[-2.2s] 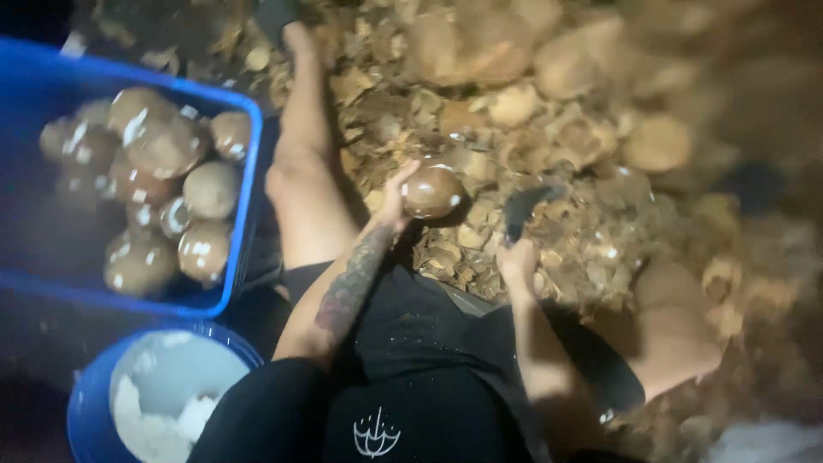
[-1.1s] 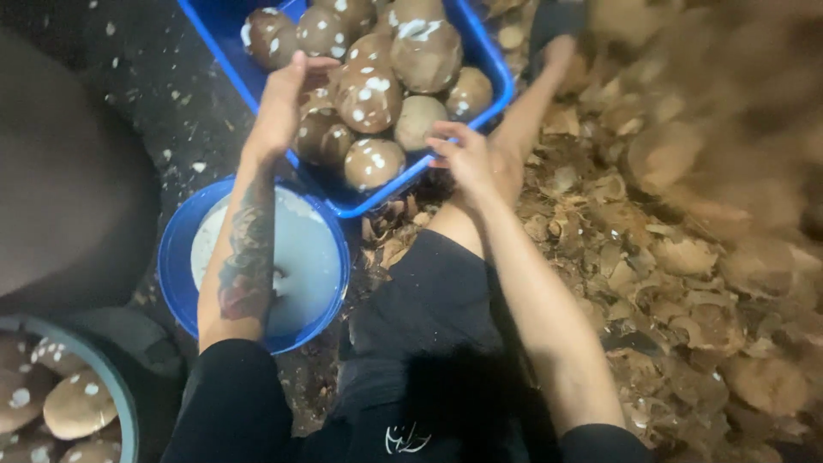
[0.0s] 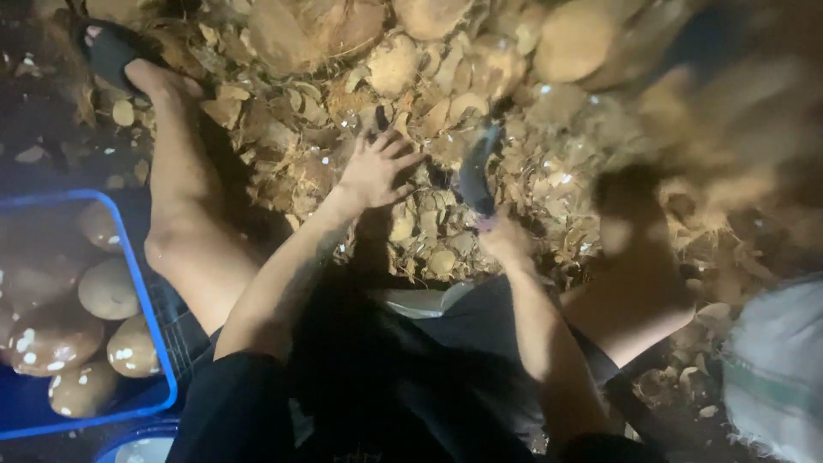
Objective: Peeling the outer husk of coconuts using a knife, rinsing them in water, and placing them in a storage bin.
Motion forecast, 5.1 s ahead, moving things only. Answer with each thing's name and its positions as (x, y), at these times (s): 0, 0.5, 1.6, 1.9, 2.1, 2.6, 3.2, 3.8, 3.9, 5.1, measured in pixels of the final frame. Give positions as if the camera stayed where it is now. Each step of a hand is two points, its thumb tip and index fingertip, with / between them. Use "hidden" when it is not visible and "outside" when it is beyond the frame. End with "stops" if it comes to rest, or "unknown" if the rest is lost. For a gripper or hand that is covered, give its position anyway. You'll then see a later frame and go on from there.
curved knife with purple handle: (476, 184) (510, 179) (526, 199) (527, 210) (531, 208) (535, 176) (386, 245) (463, 196) (460, 198) (467, 209)
small round coconut: hidden hidden hidden (334, 118) (297, 129) (313, 198) (334, 221) (347, 216) (348, 218) (351, 223)
left hand: (408, 186)/(421, 156) (294, 154)/(303, 146) (377, 119)/(339, 85) (344, 116)/(319, 96) (264, 126)/(288, 114) (270, 187)/(296, 174) (310, 188)/(335, 182) (300, 199)/(338, 188) (303, 200)/(336, 191) (387, 219)/(404, 194)
right hand: (482, 236)/(492, 224) (452, 168)/(449, 149) (512, 227)/(528, 219) (521, 236)/(528, 236) (528, 234)/(539, 232) (515, 213)/(526, 211) (406, 281)/(407, 283) (453, 244)/(461, 246) (455, 247)/(466, 247) (699, 176)/(749, 174)

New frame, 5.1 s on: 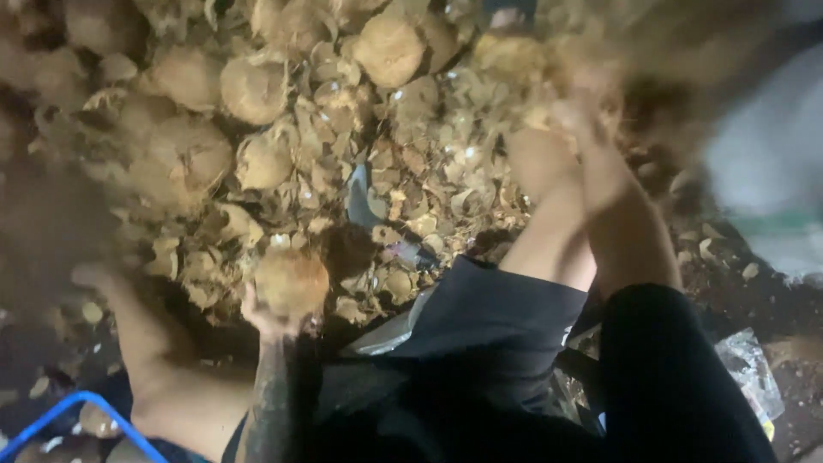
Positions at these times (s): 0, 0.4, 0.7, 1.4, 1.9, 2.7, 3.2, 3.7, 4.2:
curved knife with purple handle: (368, 216) (368, 216) (376, 212) (364, 384) (361, 413) (312, 342) (299, 348) (319, 321) (389, 370)
left hand: (316, 263)/(327, 234) (222, 286)/(246, 267) (225, 286)/(262, 262) (243, 282)/(268, 260) (252, 283)/(272, 260) (254, 280)/(269, 258) (263, 271)/(285, 258) (260, 270)/(285, 256) (243, 279)/(279, 257)
right hand: (569, 71)/(608, 45) (429, 222)/(440, 211) (421, 238)/(424, 229) (358, 356)/(364, 362) (356, 376)/(366, 382) (381, 345)/(389, 349) (377, 352)/(392, 362) (383, 334)/(382, 324) (371, 353)/(371, 350)

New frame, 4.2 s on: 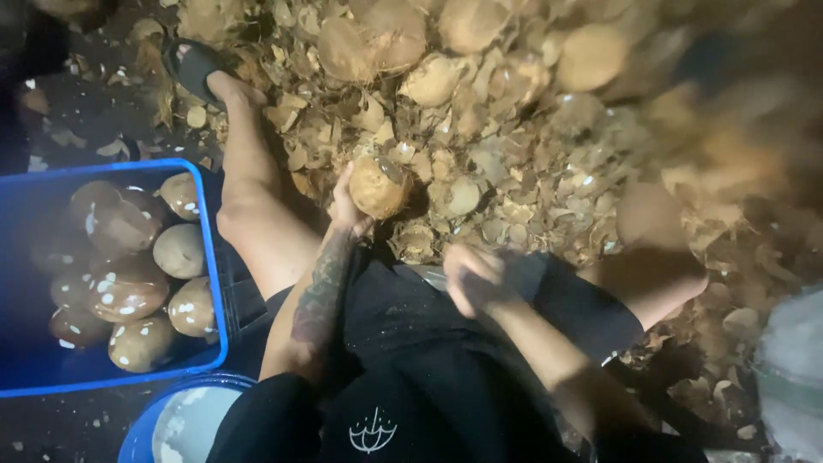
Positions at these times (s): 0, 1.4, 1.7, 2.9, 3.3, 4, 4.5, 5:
curved knife with purple handle: (508, 277) (446, 201) (441, 218) (442, 243) (547, 326) (424, 234) (470, 254) (572, 329)
left hand: (347, 159)/(379, 162) (335, 159)/(361, 176) (358, 158)/(380, 165) (344, 172)/(370, 163) (366, 170)/(381, 172) (354, 160)/(375, 162) (362, 161)/(363, 155) (350, 165)/(367, 166)
right hand: (443, 274)/(445, 272) (451, 265)/(457, 272) (444, 269)/(448, 270) (440, 273)/(447, 284) (446, 263)/(456, 265) (433, 274)/(442, 274) (422, 245)/(424, 244) (448, 248)/(452, 255)

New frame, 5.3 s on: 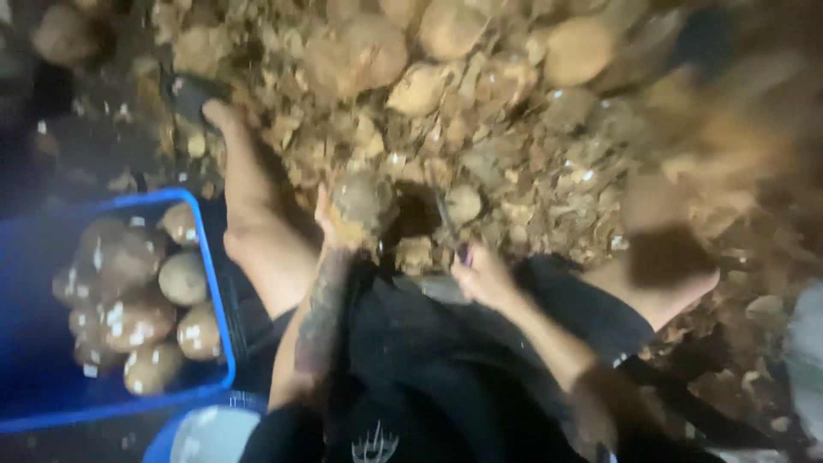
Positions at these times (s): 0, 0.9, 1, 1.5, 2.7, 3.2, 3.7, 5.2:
curved knife with purple handle: (449, 221) (522, 286) (433, 236) (413, 225) (427, 236) (415, 231) (528, 300) (427, 230)
small round coconut: (361, 207) (378, 207) (373, 197) (371, 190) (375, 196) (380, 200) (380, 207) (379, 196)
left hand: (328, 162)/(355, 155) (357, 177)/(378, 177) (347, 171)/(371, 169) (342, 170)/(364, 168) (342, 172)/(376, 174) (356, 169)/(377, 173) (359, 177)/(376, 182) (359, 175)/(362, 164)
right hand: (454, 270)/(460, 287) (427, 246)/(428, 245) (443, 276)/(451, 283) (437, 273)/(442, 255) (440, 272)/(444, 281) (446, 295)/(449, 285) (448, 279)/(453, 274) (439, 278)/(443, 280)

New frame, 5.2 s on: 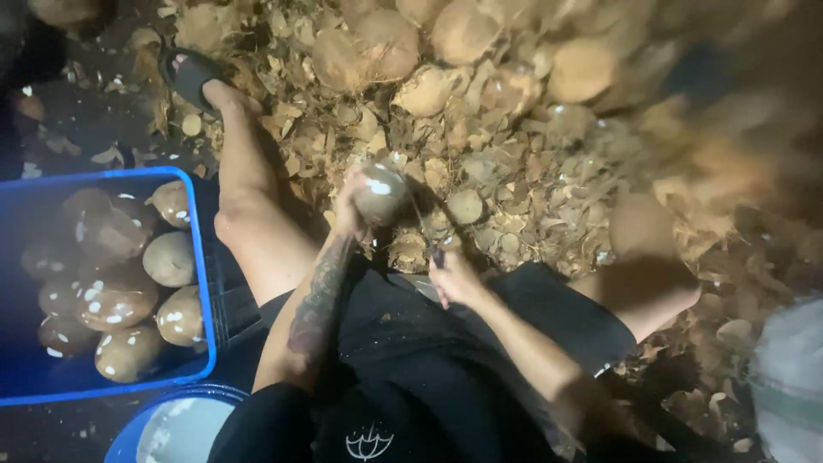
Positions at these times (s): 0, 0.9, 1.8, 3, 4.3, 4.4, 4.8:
curved knife with purple handle: (426, 229) (613, 214) (441, 233) (427, 222) (457, 228) (490, 206) (423, 243)
right hand: (434, 277)/(438, 279) (494, 230)/(508, 228) (443, 273)/(443, 280) (439, 271)/(440, 276) (453, 270)/(455, 285) (461, 262)/(466, 274) (432, 285)/(436, 290)

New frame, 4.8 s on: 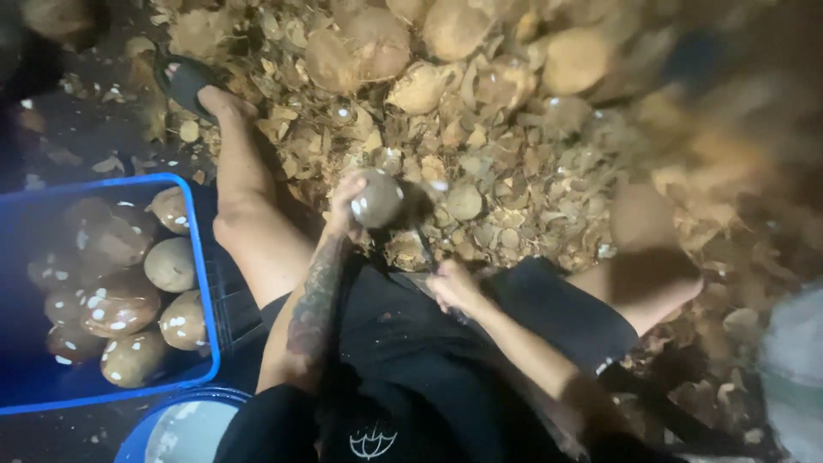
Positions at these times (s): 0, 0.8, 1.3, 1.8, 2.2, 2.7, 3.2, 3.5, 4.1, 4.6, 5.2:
curved knife with purple handle: (424, 244) (467, 192) (456, 189) (441, 203) (441, 203) (441, 203) (455, 192) (471, 184) (515, 172) (568, 200) (443, 210)
small round coconut: (375, 199) (381, 207) (385, 217) (205, 217) (143, 226) (132, 238) (146, 223) stops
pale pointed husked coconut: (419, 89) (419, 89) (419, 89) (419, 89) (419, 89) (419, 89) (419, 89) (419, 89) (416, 105) (375, 201) (377, 214)
left hand: (359, 172)/(367, 169) (356, 170)/(385, 166) (364, 186)/(378, 188) (99, 246)/(152, 218) (32, 266)/(88, 219) (104, 221)/(122, 200) (381, 152)/(379, 153) (403, 127)/(380, 116) (419, 93)/(398, 103) (353, 166)/(376, 173) (357, 187)/(365, 194)
right hand: (434, 287)/(438, 292) (464, 238)/(473, 231) (446, 235)/(457, 223) (205, 234)/(207, 189) (158, 241)/(148, 202) (332, 196)/(329, 183) (464, 240)/(472, 226) (490, 226)/(495, 218) (499, 208)/(504, 198) (472, 239)/(490, 233) (440, 250)/(444, 249)

